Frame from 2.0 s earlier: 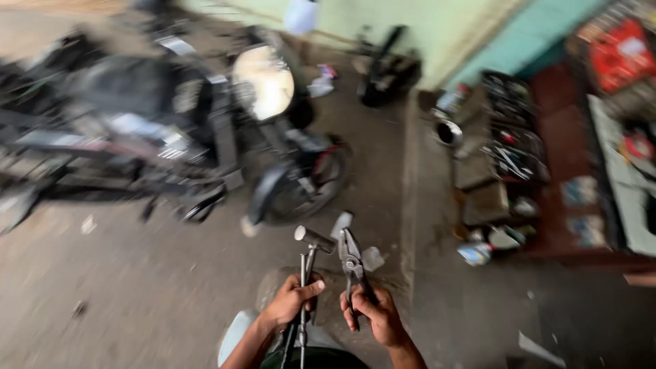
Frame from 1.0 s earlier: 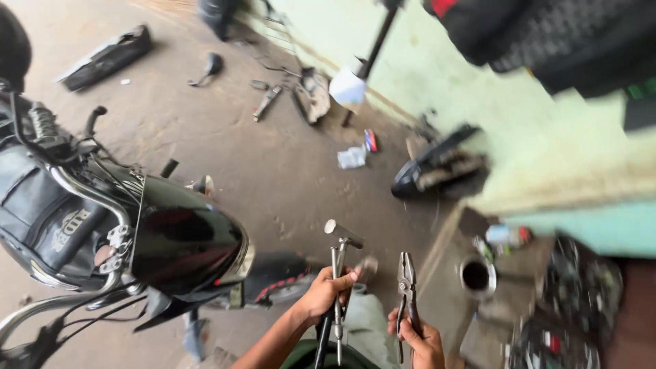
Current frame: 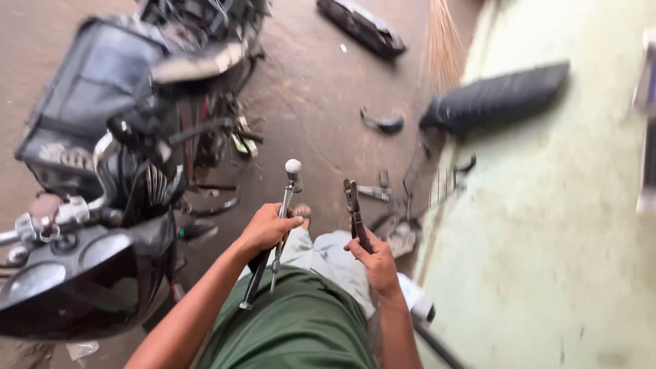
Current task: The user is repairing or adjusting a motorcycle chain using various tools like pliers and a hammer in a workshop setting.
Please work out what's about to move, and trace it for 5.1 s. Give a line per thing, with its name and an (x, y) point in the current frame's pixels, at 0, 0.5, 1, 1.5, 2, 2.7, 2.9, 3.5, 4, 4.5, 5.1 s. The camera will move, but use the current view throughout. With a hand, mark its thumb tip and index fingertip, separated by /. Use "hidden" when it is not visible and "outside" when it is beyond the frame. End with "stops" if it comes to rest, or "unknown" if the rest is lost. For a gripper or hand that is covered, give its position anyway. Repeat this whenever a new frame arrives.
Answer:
combination pliers: (355, 213) (383, 46) outside outside (281, 55) (287, 62) (288, 61) (281, 72) (281, 104) (290, 109) (290, 109)
hammer, thin tools and black rag bundle: (280, 223) (308, 139) (321, 65) (322, 74) (311, 109) (315, 114) (311, 118) stops
motorcycle rear wheel: hidden hidden hidden hidden (236, 12) (236, 12) (236, 12) (236, 12) (236, 12) (236, 12) (234, 26)
left hand: (304, 218)/(293, 227) (320, 107)/(312, 119) (335, 33)/(326, 51) (325, 55)/(323, 66) (309, 107)/(309, 110) (310, 99)/(306, 100) (285, 83)/(280, 87) (263, 82)/(264, 87) (236, 96)/(235, 99) stops
right hand: (350, 242)/(347, 229) (397, 70)/(385, 75) outside (326, 3)/(329, 11) (292, 60)/(290, 69) (294, 71)/(291, 74) (297, 74)/(290, 74) (292, 81)/(285, 82) (293, 106)/(287, 108) (248, 69)/(250, 78) (240, 60)/(238, 64)

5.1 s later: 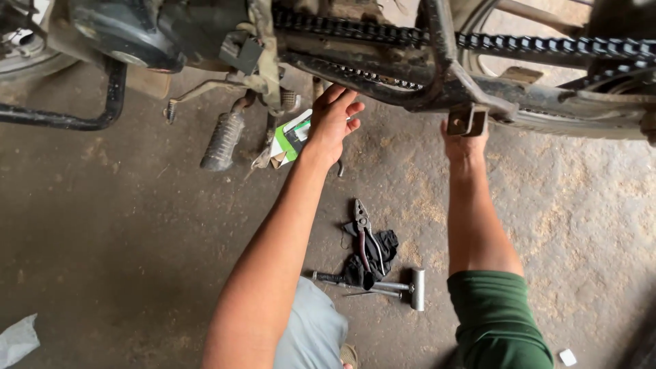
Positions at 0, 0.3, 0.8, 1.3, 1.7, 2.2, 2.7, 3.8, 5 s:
motorcycle drive chain: (466, 41) (469, 35) (469, 36) (462, 35) (467, 39) (456, 39) (380, 83) (399, 34) (416, 40)
motorcycle rear wheel: (569, 67) (578, 71) (576, 79) (564, 80) (569, 79) (562, 81) (546, 85) (536, 86) (608, 95)
left hand: (356, 87)/(356, 81) (357, 89)/(356, 83) (354, 90)/(353, 81) (356, 90)/(356, 84) (368, 93)/(368, 83) (367, 95)/(365, 85) (380, 93)/(384, 89) (470, 103)/(465, 108) (451, 111)/(455, 110)
right hand: (477, 106)/(467, 104) (519, 119)/(513, 124) (471, 108)/(455, 103) (542, 114)/(542, 120) (509, 108)/(500, 126) (485, 109)/(465, 111) (563, 123)/(550, 137) (512, 130)/(540, 130) (363, 249)/(360, 245)

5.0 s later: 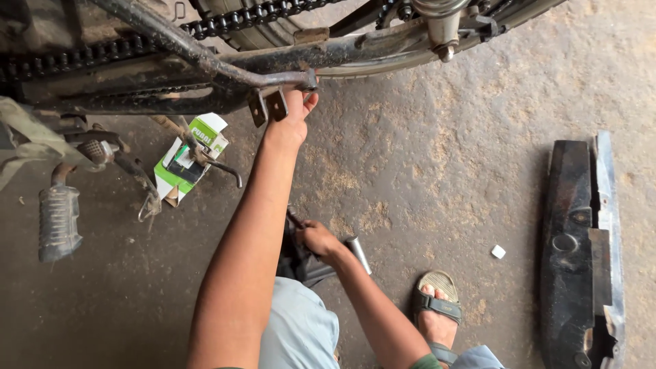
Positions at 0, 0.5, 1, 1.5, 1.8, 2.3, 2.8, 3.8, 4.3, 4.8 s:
combination pliers: (300, 224) (327, 146) (319, 126) (320, 126) (324, 127) (328, 125) (329, 127) (334, 104) (332, 108) (337, 117)
motorcycle drive chain: (220, 24) (206, 23) (193, 21) (194, 20) (196, 19) (194, 20) (201, 21) stops
left hand: (306, 77)/(309, 75) (291, 77)/(297, 75) (274, 82)/(276, 83) (276, 77)/(282, 82) (277, 78)/(281, 82) (275, 79)/(278, 85) (280, 79)/(282, 83) (287, 72)/(284, 76) (289, 78)/(287, 82) (291, 82)/(290, 82)
right hand: (297, 240)/(294, 237) (329, 196)/(314, 158) (324, 175)/(306, 138) (322, 167)/(306, 133) (328, 166)/(315, 135) (332, 167)/(327, 142) (343, 161)/(333, 141) (322, 155)/(324, 141) (323, 158)/(325, 145) (313, 163)/(319, 154)

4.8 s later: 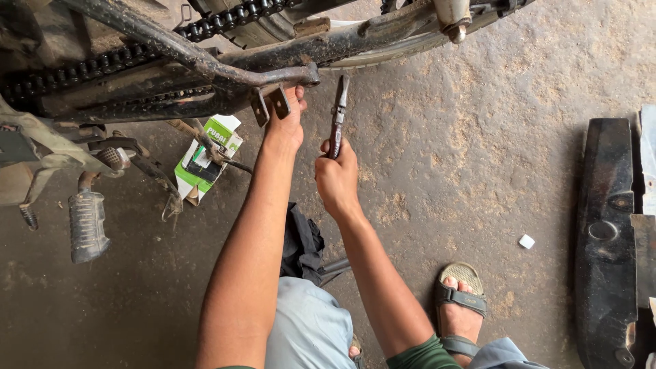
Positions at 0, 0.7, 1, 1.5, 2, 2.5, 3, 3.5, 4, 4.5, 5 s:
combination pliers: (338, 116) (340, 114) (337, 111) (343, 113) (351, 168) (349, 180) stops
left hand: (296, 80)/(295, 81) (295, 76)/(292, 77) (294, 77)/(292, 78) (297, 78)/(293, 80) (313, 70)/(314, 69) (313, 71)/(311, 73) (314, 76)/(316, 76) (318, 77)/(317, 81) (320, 73)/(315, 82) (314, 75)/(317, 75) (307, 83)/(310, 86)
right hand: (320, 163)/(325, 153) (336, 167)/(332, 127) (336, 161)/(330, 132) (343, 157)/(340, 145) (349, 182)/(364, 170) (333, 64)/(325, 72) (321, 65)/(322, 77) (329, 69)/(331, 80) (337, 71)/(332, 69) (345, 66)/(343, 60) (323, 84)/(319, 84)

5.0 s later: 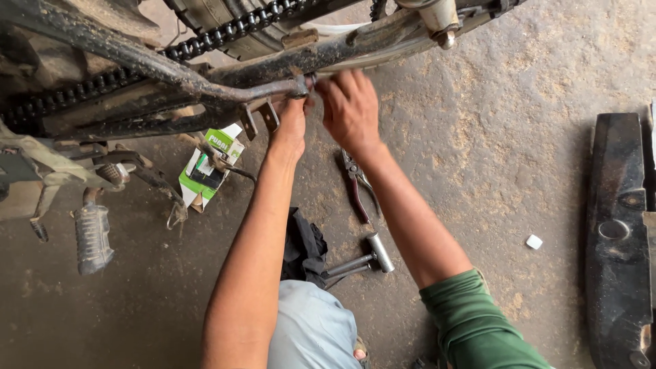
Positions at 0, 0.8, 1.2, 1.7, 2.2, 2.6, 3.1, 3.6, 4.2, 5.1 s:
motorcycle drive chain: (205, 42) (107, 79) (107, 79) (107, 79) (196, 37) (193, 38) (190, 46) (193, 43) (192, 42) (205, 49)
small chain link clip: hidden (370, 180) (341, 198) (331, 199) stops
left hand: (307, 84)/(310, 87) (340, 150)/(334, 137) (311, 167)/(303, 150) (315, 135)/(305, 120) (299, 88)/(300, 97) (297, 79)/(292, 80) (296, 82)/(288, 75) (297, 81)/(290, 80) (300, 86)/(301, 98) (287, 118)/(294, 101)
right hand: (322, 85)/(319, 84) (374, 179)/(374, 177) (347, 195)/(352, 190) (351, 178)/(355, 172) (327, 60)/(335, 56) (315, 66)/(327, 71) (315, 72)/(319, 65) (314, 77)/(324, 79) (314, 72)/(328, 84) (323, 73)/(326, 76)

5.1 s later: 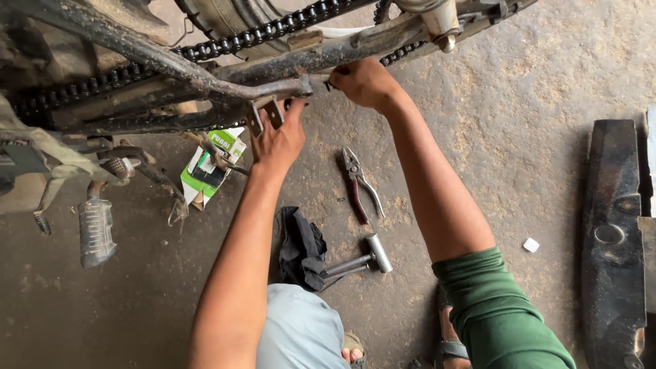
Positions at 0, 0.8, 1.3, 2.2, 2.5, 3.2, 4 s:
motorcycle drive chain: (220, 46) (220, 41) (219, 40) (228, 44) (229, 46) (234, 49) (234, 44)
small chain master link: (328, 86) (361, 107) (362, 106) (355, 110) (357, 109) (349, 102) hidden
left hand: (294, 117)/(301, 101) (322, 166)/(324, 163) (330, 157)/(329, 144) (362, 117)/(356, 108) (362, 116)/(356, 111) (352, 108)/(344, 110) (330, 170)/(317, 159)
right hand: (331, 74)/(333, 77) (364, 97)/(364, 99) (365, 98)/(366, 103) (369, 95)/(363, 92) (373, 106)/(367, 94) (370, 118)/(369, 102) (394, 108)/(391, 98)

